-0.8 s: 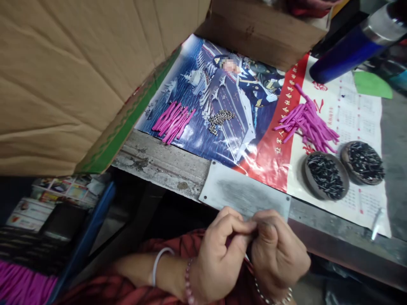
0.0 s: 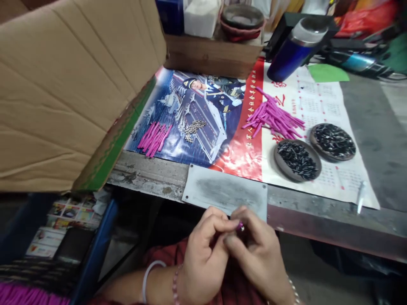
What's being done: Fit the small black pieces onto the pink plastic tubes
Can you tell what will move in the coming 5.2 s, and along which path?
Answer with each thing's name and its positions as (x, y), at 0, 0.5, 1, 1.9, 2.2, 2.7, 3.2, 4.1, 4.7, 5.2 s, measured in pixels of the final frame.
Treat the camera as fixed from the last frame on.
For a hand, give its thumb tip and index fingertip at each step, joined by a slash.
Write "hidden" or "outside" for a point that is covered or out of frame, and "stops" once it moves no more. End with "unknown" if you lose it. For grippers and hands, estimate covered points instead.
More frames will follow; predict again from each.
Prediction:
pink plastic tube: (240, 227) (255, 228) (260, 228) (263, 229) (264, 229) (244, 210) (240, 209) (240, 216) stops
metal tweezers: (361, 197) (361, 197) (361, 197) (361, 197) (361, 197) (356, 208) (347, 229) (294, 237) (291, 242) (289, 256)
left hand: (230, 231)/(241, 231) (244, 234)/(258, 235) (248, 232)/(263, 215) (252, 236)/(273, 228) (243, 232)/(261, 220) (234, 214)/(243, 212) (232, 213)/(239, 213) (233, 218)/(237, 221) (234, 217)/(236, 222) (237, 219)/(237, 222)
right hand: (230, 222)/(240, 232) (250, 233)/(248, 242) (271, 227)/(263, 224) (266, 222)/(271, 243) (291, 217)/(281, 221) unknown

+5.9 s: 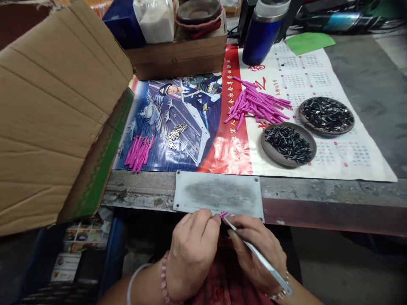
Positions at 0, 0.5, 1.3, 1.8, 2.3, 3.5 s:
metal tweezers: (259, 255) (253, 250) (263, 241) (263, 237) (261, 242) (232, 254)
right hand: (233, 229)/(230, 236) (234, 225)/(228, 231) (237, 218)/(231, 223) (238, 217)/(236, 221) (239, 220)/(233, 228) (221, 224)/(218, 224)

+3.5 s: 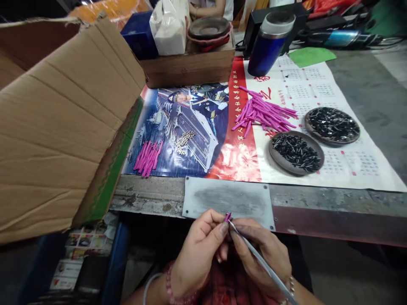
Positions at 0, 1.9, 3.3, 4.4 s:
pink plastic tube: (228, 218) (246, 239) (236, 238) (210, 224)
metal tweezers: (262, 261) (383, 189) stops
left hand: (228, 221)/(228, 228) (238, 244)/(245, 243) (224, 248)/(241, 242) (203, 227)/(214, 228)

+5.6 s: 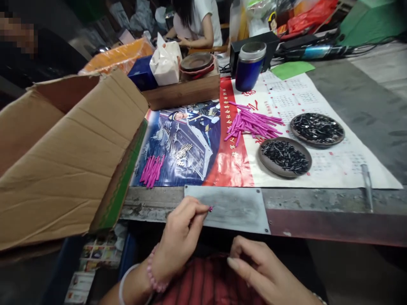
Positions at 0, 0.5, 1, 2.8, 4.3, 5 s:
pink plastic tube: (210, 208) (214, 240) (216, 243) hidden hidden (230, 244)
left hand: (204, 213)/(212, 215) (207, 252)/(213, 257) (210, 252)/(216, 259) unknown
right hand: (227, 258)/(238, 272) (222, 235)/(223, 243) (223, 235)/(229, 250) (226, 235)/(227, 251) (230, 229)/(231, 221) (254, 214)/(237, 223)

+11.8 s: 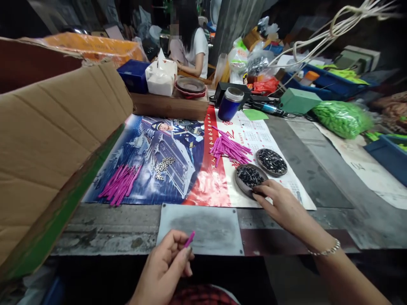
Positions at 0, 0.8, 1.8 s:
pink plastic tube: (189, 240) (192, 240) (196, 264)
small black piece: hidden (249, 210) (210, 268)
left hand: (191, 243)/(191, 248) (197, 243)/(196, 249) (208, 263)/(206, 285)
right hand: (255, 193)/(252, 191) (252, 211)/(253, 215) (213, 273)/(211, 278)

